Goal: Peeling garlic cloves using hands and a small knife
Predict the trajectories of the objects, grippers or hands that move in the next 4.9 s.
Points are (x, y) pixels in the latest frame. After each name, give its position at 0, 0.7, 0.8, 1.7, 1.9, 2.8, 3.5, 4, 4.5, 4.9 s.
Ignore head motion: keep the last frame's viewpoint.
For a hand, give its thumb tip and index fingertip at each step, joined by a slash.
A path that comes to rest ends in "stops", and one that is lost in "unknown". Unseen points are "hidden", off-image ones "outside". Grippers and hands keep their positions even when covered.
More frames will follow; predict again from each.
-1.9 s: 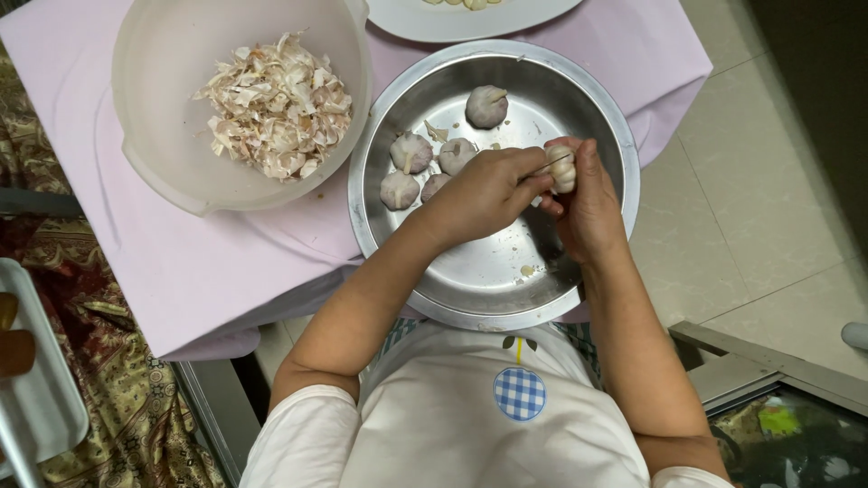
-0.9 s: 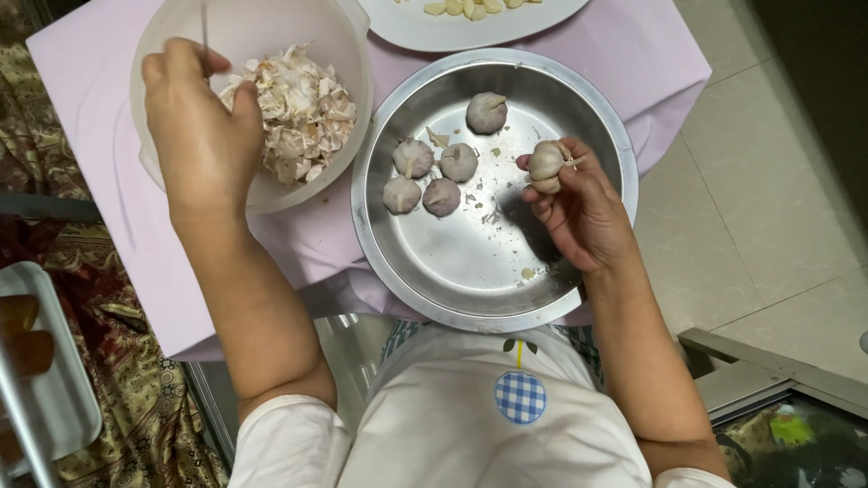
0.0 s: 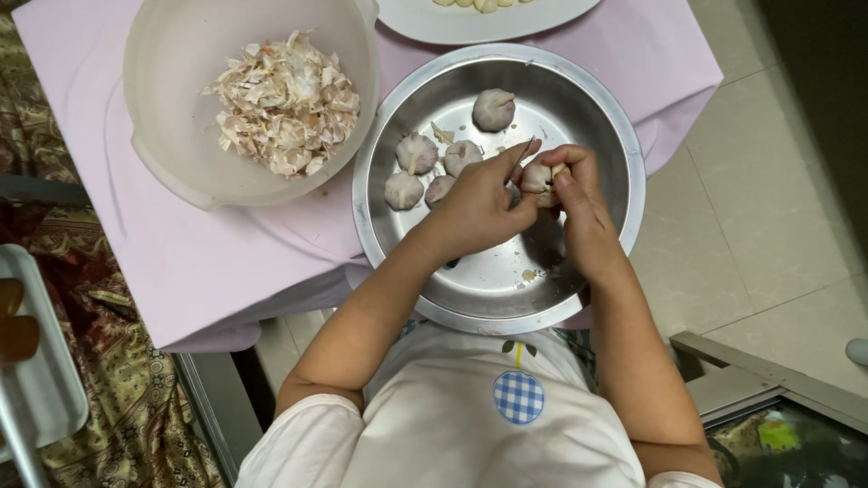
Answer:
garlic bulb: (540, 183) (544, 171) (550, 170) (553, 172) (553, 175) (561, 168) (556, 170) (557, 173) (549, 175) (558, 170)
left hand: (531, 203)/(539, 148) (511, 168)/(536, 132) (510, 167)/(531, 146) (533, 186)/(534, 178) (532, 187)/(534, 178) (507, 158)/(522, 168) (533, 185)/(537, 170) (535, 187)/(531, 184) (512, 164)/(528, 168) (516, 166)/(512, 157)
right hand: (557, 174)/(545, 161) (574, 160)/(562, 144) (582, 162)/(566, 141) (556, 179)/(562, 146) (557, 179)/(563, 147) (580, 169)/(577, 145) (554, 178)/(565, 145) (554, 180)/(564, 150) (565, 178)/(563, 151) (574, 173)/(577, 147)

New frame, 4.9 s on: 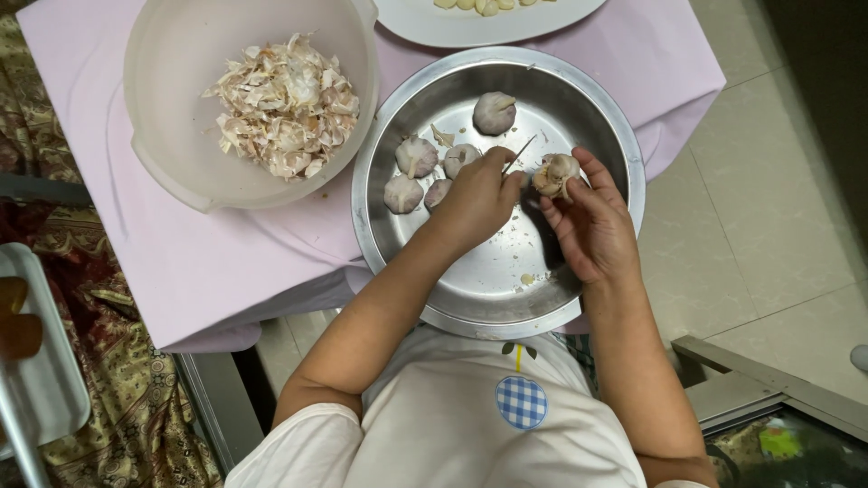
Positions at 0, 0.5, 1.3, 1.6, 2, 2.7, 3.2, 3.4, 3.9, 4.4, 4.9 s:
left hand: (514, 172)/(510, 162) (524, 185)/(526, 173) (521, 175)/(526, 169) (514, 180)/(525, 164) (538, 191)/(537, 165) (511, 170)/(520, 173) (538, 188)/(535, 170) (534, 192)/(530, 181) (516, 175)/(522, 178) (514, 177)/(516, 171) (532, 191)/(525, 185)
right hand: (572, 180)/(575, 154) (543, 197)/(556, 163) (557, 181)/(563, 154) (566, 175)/(566, 149) (561, 176)/(564, 151) (569, 172)/(566, 149) (560, 175)/(567, 148) (552, 181)/(563, 154) (548, 178)/(553, 157) (578, 170)/(579, 147) (546, 179)/(555, 156)

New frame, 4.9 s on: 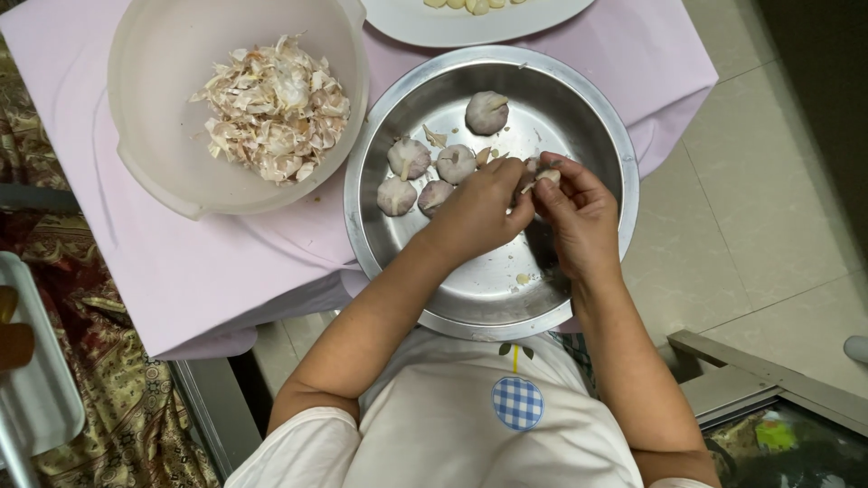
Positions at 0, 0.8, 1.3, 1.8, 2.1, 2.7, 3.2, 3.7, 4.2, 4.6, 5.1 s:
small green-handled knife: (495, 203) (489, 191) (483, 202) (488, 192) (493, 194) (478, 194) (499, 194) (504, 195) stops
left hand: (527, 192)/(520, 185) (523, 180)/(520, 160) (506, 173)/(519, 170) (518, 187)/(521, 162) (526, 189)/(526, 176) (504, 180)/(508, 171) (526, 187)/(527, 166) (517, 186)/(522, 170) (518, 185)/(520, 170) (524, 183)/(525, 166) (526, 186)/(524, 169)
right hand: (541, 180)/(550, 156) (565, 171)/(561, 155) (549, 176)/(542, 158) (554, 173)/(549, 154) (549, 174)/(541, 159) (556, 168)/(538, 160) (540, 174)/(542, 160) (534, 178)/(537, 169) stops

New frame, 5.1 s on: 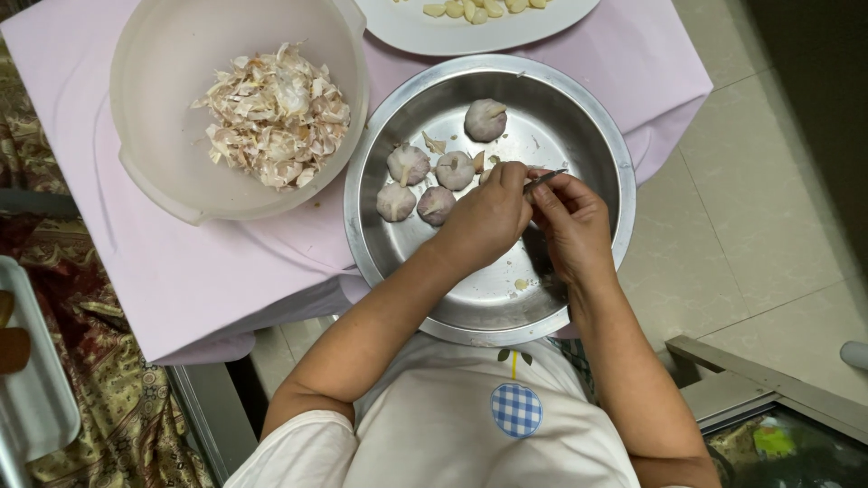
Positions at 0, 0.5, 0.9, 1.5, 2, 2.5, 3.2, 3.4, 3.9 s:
small green-handled knife: (505, 202) (500, 203) (500, 201) (498, 201) (489, 208) (489, 212) (509, 231) (508, 237) (500, 240)
garlic bulb: (534, 188) (530, 183) (529, 182) (527, 181) (534, 180) (538, 191) (591, 173) (586, 177) (575, 180)
left hand: (524, 194)/(523, 177) (517, 190)/(516, 174) (519, 191)/(516, 177) (515, 192)/(518, 175) (527, 186)/(527, 167) (532, 203)/(526, 160) (554, 211)/(577, 152) (552, 214)/(576, 158) (539, 218)/(557, 159)
right hand: (533, 182)/(535, 172) (531, 184)/(533, 175) (531, 182)/(532, 172) (534, 185)/(534, 170) (540, 189)/(547, 163) (547, 194)/(557, 177) (619, 175)/(600, 147) (614, 179)/(601, 150) (597, 182)/(588, 153)

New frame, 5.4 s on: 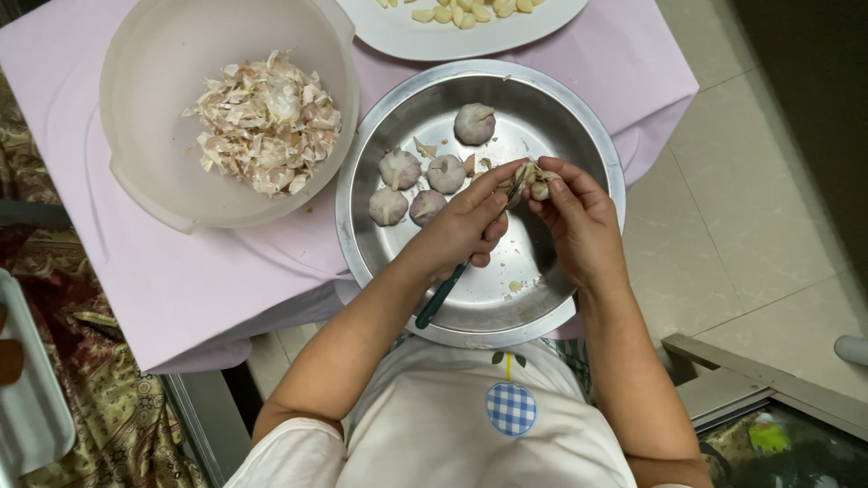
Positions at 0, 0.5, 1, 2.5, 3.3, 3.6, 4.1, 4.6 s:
small green-handled knife: (472, 252) (477, 236) (478, 202) (485, 196) (481, 199) (482, 192) (486, 193) (495, 192)
left hand: (499, 194)/(523, 159) (509, 180)/(511, 172) (514, 176)/(514, 173) (506, 193)/(508, 176) (532, 188)/(534, 173) (529, 185)/(526, 167) (520, 186)/(515, 172) (508, 182)/(513, 168)
right hand: (554, 180)/(545, 160) (550, 183)/(542, 160) (543, 187)/(541, 160) (560, 173)/(556, 163) (541, 182)/(548, 151) (536, 184)/(539, 152) (527, 189)/(526, 160) (532, 181)/(527, 161)

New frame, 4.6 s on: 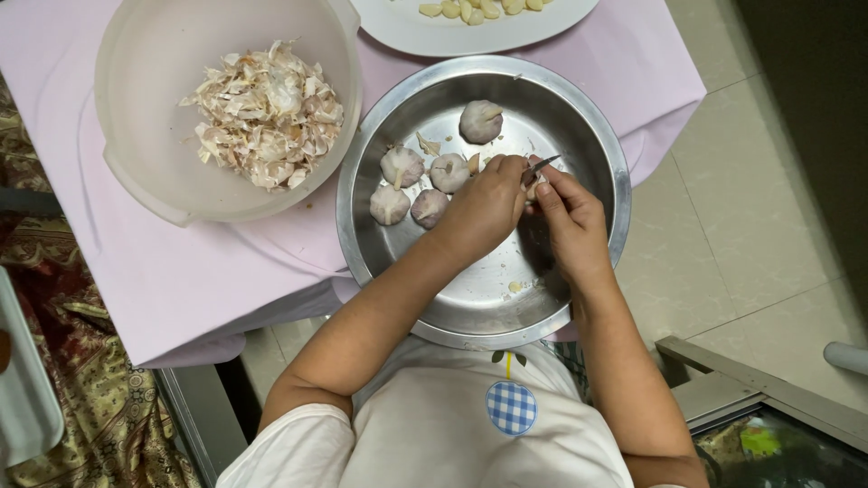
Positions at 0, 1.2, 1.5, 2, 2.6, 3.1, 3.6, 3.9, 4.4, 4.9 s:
small green-handled knife: (500, 192) (488, 189) (497, 195) (504, 201) (509, 205) (509, 206) (501, 220) (498, 214) (508, 204) (509, 204)
garlic bulb: (537, 184) (546, 183) (548, 178) (546, 178) (557, 184) (556, 185) (555, 190) (553, 184) stops
left hand: (515, 182)/(519, 168) (534, 178)/(536, 158) (545, 191)/(545, 158) (540, 193)/(545, 159) (540, 204)/(549, 171) (537, 208)/(539, 176) (534, 209)/(538, 180) (530, 203)/(531, 180) (543, 192)/(541, 178) (536, 194)/(547, 159)
right hand: (539, 182)/(535, 161) (554, 181)/(550, 168) (559, 175)/(561, 164) (544, 180)/(553, 164) (548, 195)/(556, 167) (544, 201)/(555, 169) (536, 198)/(550, 167) (539, 197)/(549, 168) (544, 178)/(548, 171) (545, 177)/(549, 176)

